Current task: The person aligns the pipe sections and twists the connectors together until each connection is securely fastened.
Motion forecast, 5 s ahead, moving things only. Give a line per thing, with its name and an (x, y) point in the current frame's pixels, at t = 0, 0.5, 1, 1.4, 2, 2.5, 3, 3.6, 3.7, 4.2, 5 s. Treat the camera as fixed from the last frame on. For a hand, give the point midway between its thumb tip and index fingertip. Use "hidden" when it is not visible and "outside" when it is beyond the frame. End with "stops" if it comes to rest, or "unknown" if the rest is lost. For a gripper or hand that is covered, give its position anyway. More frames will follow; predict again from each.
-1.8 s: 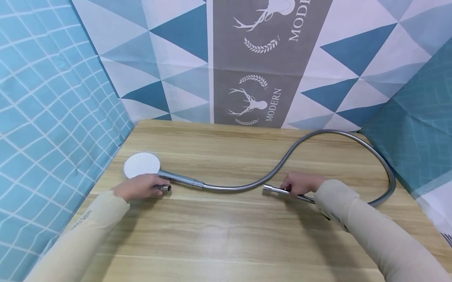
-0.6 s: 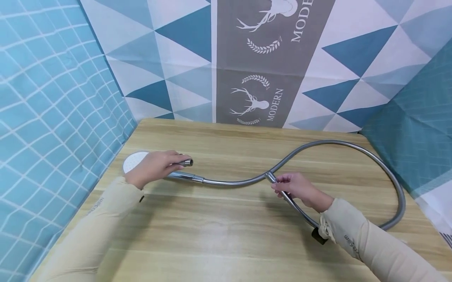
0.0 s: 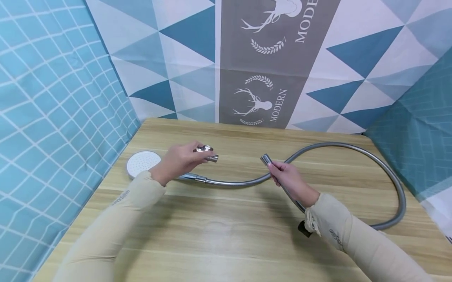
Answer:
chrome angle valve: (207, 153) (224, 155) (229, 156) (232, 157) (237, 162) stops
left hand: (206, 159) (219, 160) (224, 160) (227, 162) (233, 167) (233, 167) (231, 170) (235, 168) stops
right hand: (264, 167) (252, 157) (244, 167) (248, 170) (250, 176) (247, 175) (246, 178) (245, 175) (243, 174) (242, 175) (248, 173)

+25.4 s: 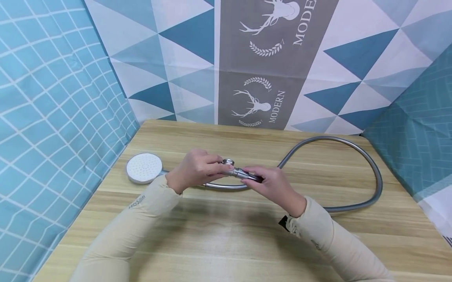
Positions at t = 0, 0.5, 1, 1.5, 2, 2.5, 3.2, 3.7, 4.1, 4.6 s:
chrome angle valve: (228, 165) (232, 166) (234, 167) (234, 168) (233, 174) (233, 170) (233, 163) (232, 150) stops
left hand: (228, 172) (230, 174) (232, 175) (231, 176) (231, 180) (230, 177) (232, 169) (230, 156) stops
right hand: (238, 178) (240, 179) (246, 179) (246, 184) (243, 187) (244, 182) (241, 173) (243, 162) stops

